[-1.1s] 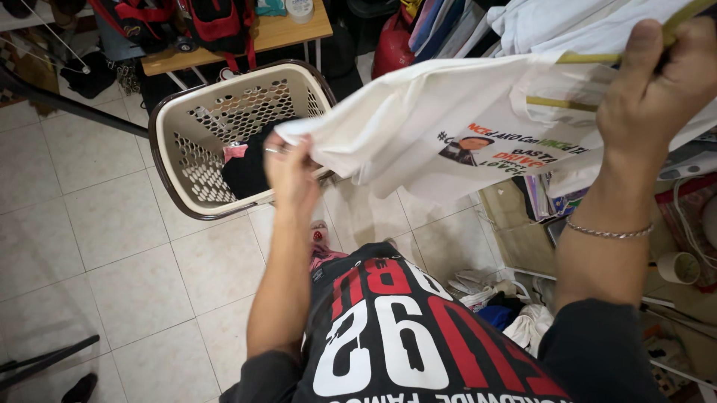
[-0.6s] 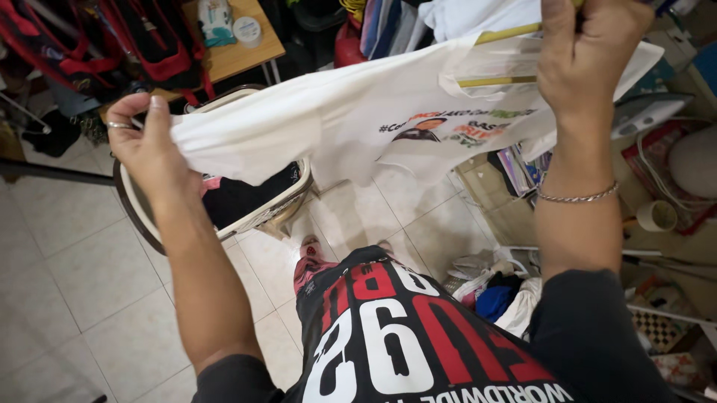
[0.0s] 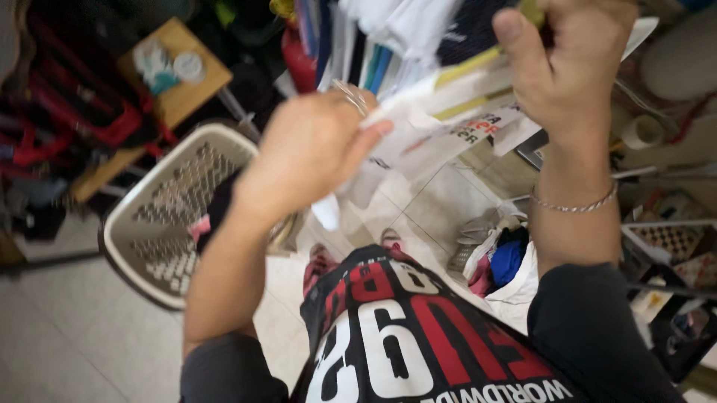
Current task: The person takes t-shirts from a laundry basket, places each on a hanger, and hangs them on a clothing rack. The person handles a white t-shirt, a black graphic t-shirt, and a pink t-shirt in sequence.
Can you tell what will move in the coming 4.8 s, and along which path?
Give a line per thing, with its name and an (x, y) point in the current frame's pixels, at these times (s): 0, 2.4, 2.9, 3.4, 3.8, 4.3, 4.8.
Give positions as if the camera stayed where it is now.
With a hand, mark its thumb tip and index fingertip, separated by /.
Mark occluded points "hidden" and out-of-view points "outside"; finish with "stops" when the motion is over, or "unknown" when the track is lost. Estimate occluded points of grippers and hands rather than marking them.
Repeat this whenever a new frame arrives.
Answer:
white printed t-shirt: (431, 140) outside outside outside hidden hidden hidden
black graphic t-shirt: (222, 207) (222, 207) (222, 207) (222, 207) (222, 207) (240, 202) (246, 207)
left hand: (383, 130)/(358, 128) outside (475, 18)/outside (444, 82)/(436, 64) (325, 155)/(322, 153) (267, 224)/(262, 230) (280, 218)/(277, 222)

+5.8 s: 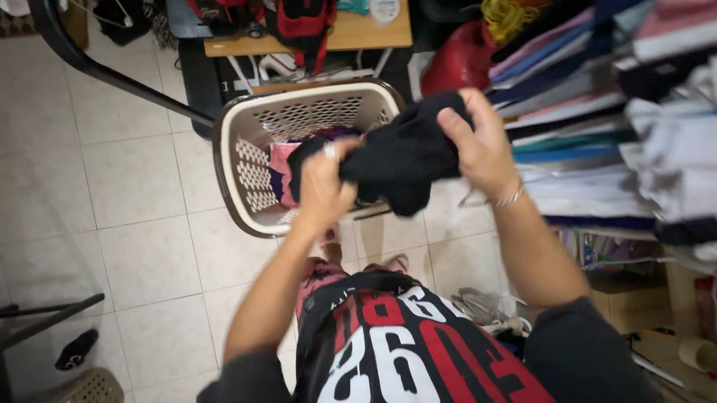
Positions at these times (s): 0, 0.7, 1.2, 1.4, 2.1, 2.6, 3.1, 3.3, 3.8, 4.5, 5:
black graphic t-shirt: (392, 154) (503, 189) (573, 212) (594, 209) (598, 289) (604, 277) (629, 226) (567, 228) (584, 240) (511, 249) (542, 233)
left hand: (352, 169)/(363, 140) (645, 44)/(634, 28) (467, 107)/(471, 103) (464, 121)/(467, 115) (582, 230)/(587, 214) outside/(697, 207) (699, 137)/(672, 145) (697, 100)/(669, 128) (614, 221)/(626, 188) (540, 199)/(531, 205) (543, 222)/(535, 203)
right hand: (438, 109)/(438, 106) (540, 196)/(535, 185) outside outside (659, 216)/(633, 202) (647, 250)/(644, 232) outside (533, 250)/(577, 235) (609, 233)/(614, 215) (546, 229)/(547, 216) (579, 221)/(580, 198)

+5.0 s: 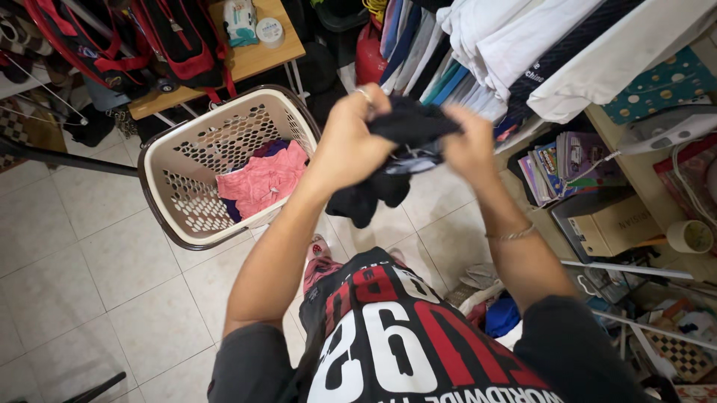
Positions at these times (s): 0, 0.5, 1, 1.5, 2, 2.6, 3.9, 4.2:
black graphic t-shirt: (398, 146) (399, 157) (400, 162) (403, 150) (411, 150) (440, 181) (402, 156) (382, 160)
left hand: (391, 135)/(380, 124) (391, 148)/(385, 129) (388, 157)/(384, 140) (386, 118)/(404, 121) (362, 163)/(357, 137) (394, 132)/(394, 124) (395, 157)/(384, 146) (366, 135)/(355, 129)
right hand: (446, 129)/(435, 109) (442, 122)/(429, 95) (441, 127)/(429, 119) (456, 111)/(451, 103) (496, 123)/(494, 124) (501, 170)/(523, 141) (428, 145)/(420, 129) (401, 174)/(403, 161)

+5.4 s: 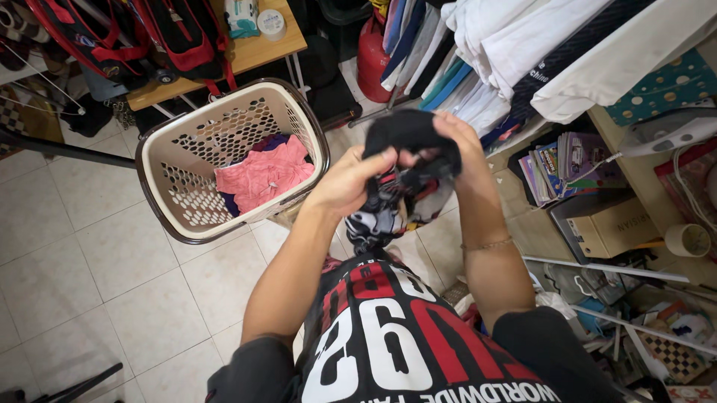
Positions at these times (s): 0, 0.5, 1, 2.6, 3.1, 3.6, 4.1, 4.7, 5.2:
black graphic t-shirt: (403, 174) (380, 168) (371, 161) (424, 95) (398, 144) (432, 158) (421, 159) (393, 142) (436, 155)
left hand: (391, 154)/(409, 152) (380, 143)/(393, 133) (357, 132)/(370, 128) (379, 125)/(390, 128) (317, 101)/(335, 113) (398, 172)/(380, 158) (335, 101)/(334, 96) (277, 47)/(282, 37) (402, 156)/(404, 141)
right hand: (436, 122)/(419, 122) (408, 167)/(409, 173) (395, 171)/(391, 162) (606, 8)/outside (497, 140)/(486, 137) (499, 116)/(472, 106) (533, 179)/(519, 175) (508, 132)/(499, 123) (504, 106)/(483, 102)

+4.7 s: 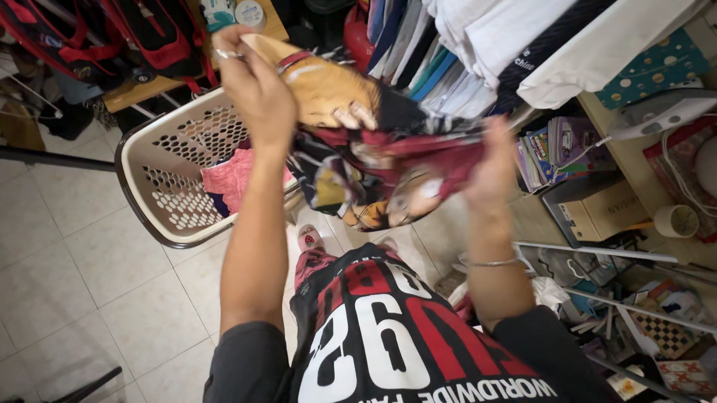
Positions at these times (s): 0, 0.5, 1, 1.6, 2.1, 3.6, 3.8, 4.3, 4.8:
black graphic t-shirt: (375, 140) (419, 151) (397, 138) (408, 143) (430, 149) (502, 165) (494, 202) (443, 174) (413, 133)
left hand: (247, 49)/(251, 38) (385, 154)/(385, 139) (295, 81)/(298, 70) (342, 67)/(337, 64) (399, 148)/(401, 130) (351, 202)/(361, 216) (343, 161)/(354, 162) (437, 152)/(439, 128) (352, 63)/(349, 53)
right hand: (492, 123)/(482, 115) (485, 98)/(464, 95) (520, 103)/(506, 113) (502, 92)/(466, 89) (492, 76)/(468, 79) (634, 140)/(622, 132) (686, 197)/(674, 185) (474, 191)/(469, 169) (487, 183)/(492, 168)

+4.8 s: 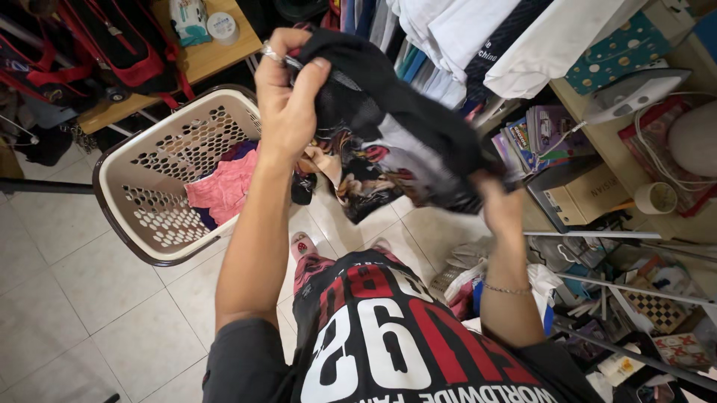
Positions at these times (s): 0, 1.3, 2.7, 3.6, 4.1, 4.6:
black graphic t-shirt: (392, 129) (396, 163) (427, 90) (534, 195) (594, 202) (545, 186)
left hand: (324, 62)/(320, 52) (375, 97)/(377, 86) (341, 65)/(351, 42) (624, 114)/(634, 97) (672, 130)/(665, 112) (605, 105)/(620, 85)
right hand: (469, 173)/(473, 158) (414, 107)/(422, 92) (514, 113)/(508, 97) unknown

